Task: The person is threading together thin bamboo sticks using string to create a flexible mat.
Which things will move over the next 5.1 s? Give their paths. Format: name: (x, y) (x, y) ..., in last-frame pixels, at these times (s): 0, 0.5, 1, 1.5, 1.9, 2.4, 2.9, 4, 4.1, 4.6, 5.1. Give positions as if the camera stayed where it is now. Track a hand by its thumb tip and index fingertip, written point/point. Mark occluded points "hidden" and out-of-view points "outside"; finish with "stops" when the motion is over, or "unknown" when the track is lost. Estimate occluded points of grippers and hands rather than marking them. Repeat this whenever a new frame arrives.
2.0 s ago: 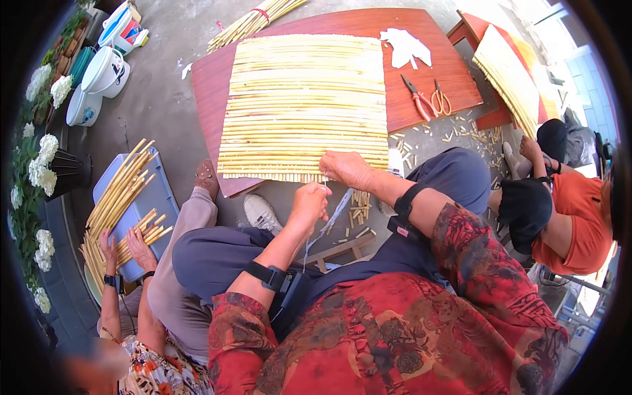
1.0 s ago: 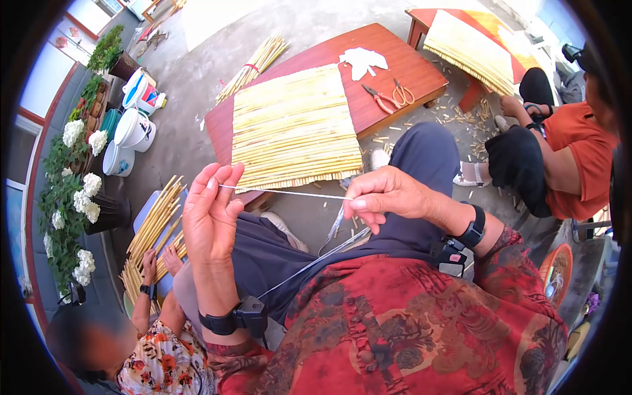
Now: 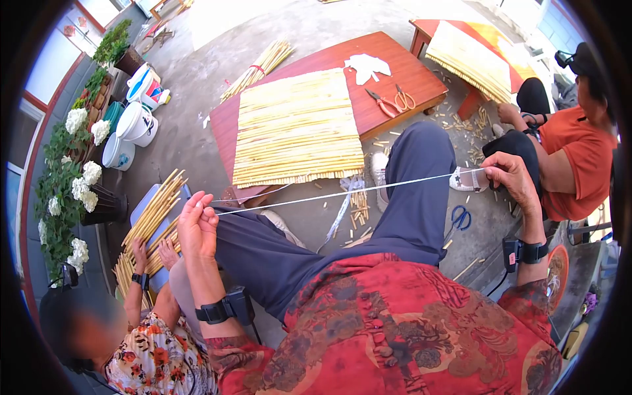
bamboo stick mat: (297, 128) (297, 128) (297, 128) (297, 128) (297, 128) (296, 128) (297, 128) (296, 130) (294, 128) (284, 123) (288, 124)
light blue string: (341, 194) (366, 192) (302, 195) (297, 192) (353, 151) (331, 131) (328, 135) (357, 121) (366, 125) (453, 111) (484, 213)
metal sewing needle: hidden hidden (355, 205) (353, 138) (350, 100) (316, 101) (315, 107) (365, 75) hidden hidden hidden
left hand: (199, 203)/(201, 193) (224, 204)/(224, 196) (345, 219)/(353, 217) (335, 241)/(348, 242) (297, 178)/(298, 177) (305, 178)/(306, 182) (299, 179)/(301, 182) (291, 179)/(294, 180) (287, 174)/(291, 175) (254, 156)/(260, 155) (268, 164)/(274, 161)
right hand: (486, 170)/(486, 172) (498, 140)/(498, 136) (373, 206)/(372, 198) (331, 206)/(331, 209) (352, 102)/(346, 108) (320, 105)/(317, 111) (320, 109)/(316, 115) (376, 78)/(368, 82) (399, 63)/(389, 65) unknown

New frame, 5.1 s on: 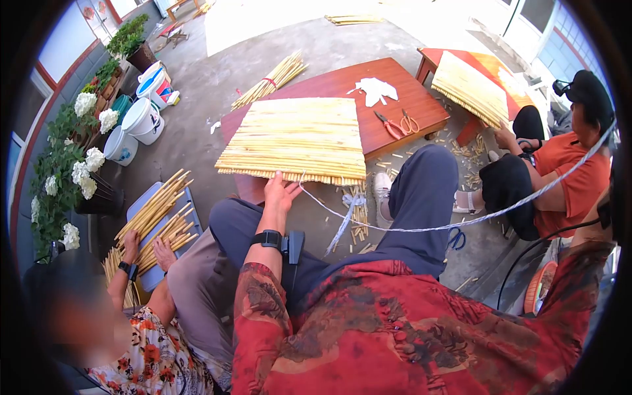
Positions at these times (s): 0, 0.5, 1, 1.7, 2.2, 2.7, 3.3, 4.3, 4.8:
bamboo stick mat: (298, 136) (286, 161) (279, 175) (286, 145) (281, 140) (277, 137) (281, 138) (260, 151) (256, 154)
light blue string: (484, 217) (448, 134) (372, 158) (363, 160) (358, 159) (353, 161) (353, 160) (347, 159) (345, 159)
left hand: (278, 171)/(284, 169) (264, 190)/(272, 187) (252, 215)/(262, 210) (300, 232)/(294, 224) (304, 232)/(302, 225) (292, 233)/(290, 225) (297, 233)/(293, 226) (297, 230)/(299, 227) (298, 231)/(300, 228)

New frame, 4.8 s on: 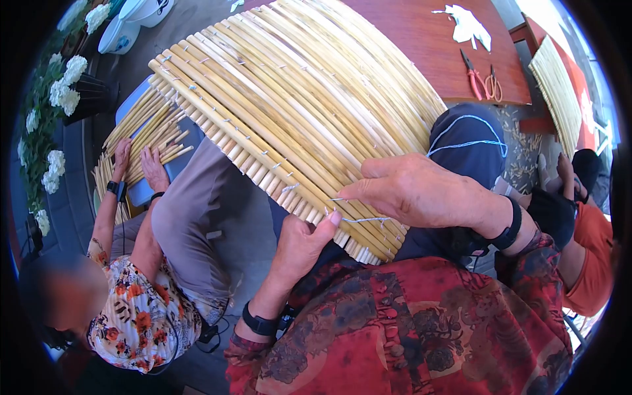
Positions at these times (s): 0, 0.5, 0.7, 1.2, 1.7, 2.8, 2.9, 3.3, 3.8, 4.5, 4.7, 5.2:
bamboo stick mat: (308, 115) (308, 116) (307, 116) (300, 118) (298, 117) (537, 169) (535, 168) (529, 168) (525, 159) (527, 148) (537, 146) (557, 131)
light blue string: (449, 144) (447, 147) (447, 147) (448, 151) (356, 222) (519, 270) (519, 273) hidden hidden hidden (499, 253) (483, 246)
metal sewing needle: (338, 198) (336, 198) (335, 199) (332, 200) (328, 201) hidden hidden hidden hidden hidden hidden (529, 227)
left hand: (337, 214)/(338, 200) (339, 216)/(338, 197) (338, 215)/(338, 197) (343, 222)/(346, 201) (352, 223)/(349, 202) (436, 269)/(460, 233) (437, 276)/(463, 236) (438, 274)/(466, 231) (463, 258)/(489, 220) (458, 254)/(479, 234) (457, 251)/(482, 233) (452, 242)/(483, 210)
right hand: (377, 206)/(352, 195) (375, 202)/(343, 194) (377, 206)/(350, 195) (375, 207)/(357, 200) (367, 207)/(355, 195) (535, 233)/(539, 194) (542, 228)/(543, 192) (546, 232)/(540, 194) unknown

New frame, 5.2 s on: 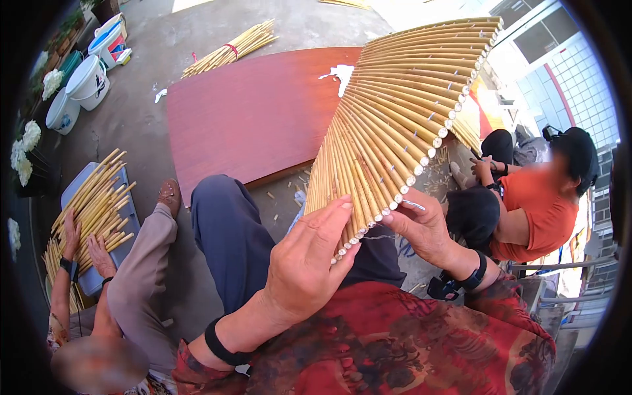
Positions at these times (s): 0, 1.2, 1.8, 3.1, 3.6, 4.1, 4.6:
bamboo stick mat: (390, 123) hidden (303, 83) (260, 96) (271, 107) (284, 109) (310, 112)
light blue string: (377, 237) (412, 159) (406, 157) (378, 159) (376, 161) (374, 158) (367, 163)
metal sewing needle: (412, 204) (323, 183) (331, 179) (267, 182) (274, 188) (293, 197) (319, 203)
right hand: (382, 214)/(375, 205) (347, 202)/(337, 186) (344, 188)/(341, 176) (284, 190)/(276, 182) (292, 196)/(284, 181) (309, 203)/(303, 191) (339, 220)/(331, 206)

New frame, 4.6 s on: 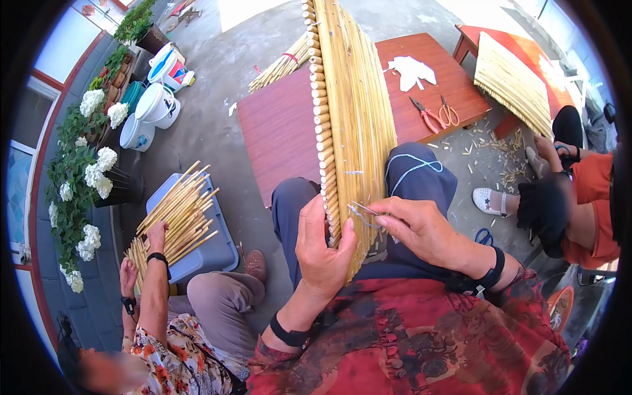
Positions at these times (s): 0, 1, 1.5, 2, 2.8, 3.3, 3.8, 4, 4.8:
bamboo stick mat: (351, 123) (376, 145) (373, 154) (380, 137) (365, 116) (357, 113) (348, 109) (346, 107) (327, 111)
light blue string: (410, 168) hidden hidden (422, 240) (422, 162) (424, 159) (421, 157) (419, 156) (411, 153)
metal sewing needle: (364, 207) hidden hidden hidden (377, 193) (369, 192) (359, 191) (356, 190) (338, 184)
left hand: (347, 222)/(326, 195) (400, 249)/(373, 199) (401, 256)/(371, 206) (395, 244)/(377, 208) (365, 219)/(343, 188) (357, 216)/(334, 184) (348, 214)/(326, 181) (345, 215)/(322, 182) (334, 210)/(309, 177)
right hand: (382, 223)/(376, 210) (436, 231)/(427, 223) (439, 228)/(435, 226) (427, 231)/(418, 221) (406, 210)/(394, 196) (396, 207)/(384, 191) (393, 213)/(378, 194) (388, 211)/(374, 192) (364, 198)/(354, 187)

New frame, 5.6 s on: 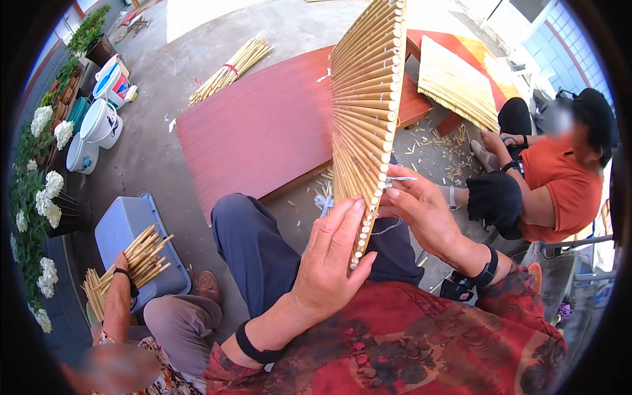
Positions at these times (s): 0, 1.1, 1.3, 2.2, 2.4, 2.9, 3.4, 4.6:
bamboo stick mat: (367, 117) (340, 173) (340, 169) (343, 169) (347, 169) (348, 166) (340, 174) (338, 171)
light blue string: (387, 228) hidden hidden hidden hidden hidden (359, 246) (359, 244)
left hand: (363, 254)/(360, 204) (341, 297)/(350, 272) (340, 294)/(349, 270) (338, 291)/(349, 272) (337, 290)/(347, 270) (318, 281)/(336, 260) (309, 296)/(313, 261) (307, 310)/(298, 279)
right hand: (394, 189)/(378, 169) (389, 206)/(370, 192) (388, 204)/(371, 190) (385, 215)/(370, 195) (380, 215)/(368, 194) (368, 229)/(353, 213) (363, 231)/(353, 223) (358, 231)/(350, 219)

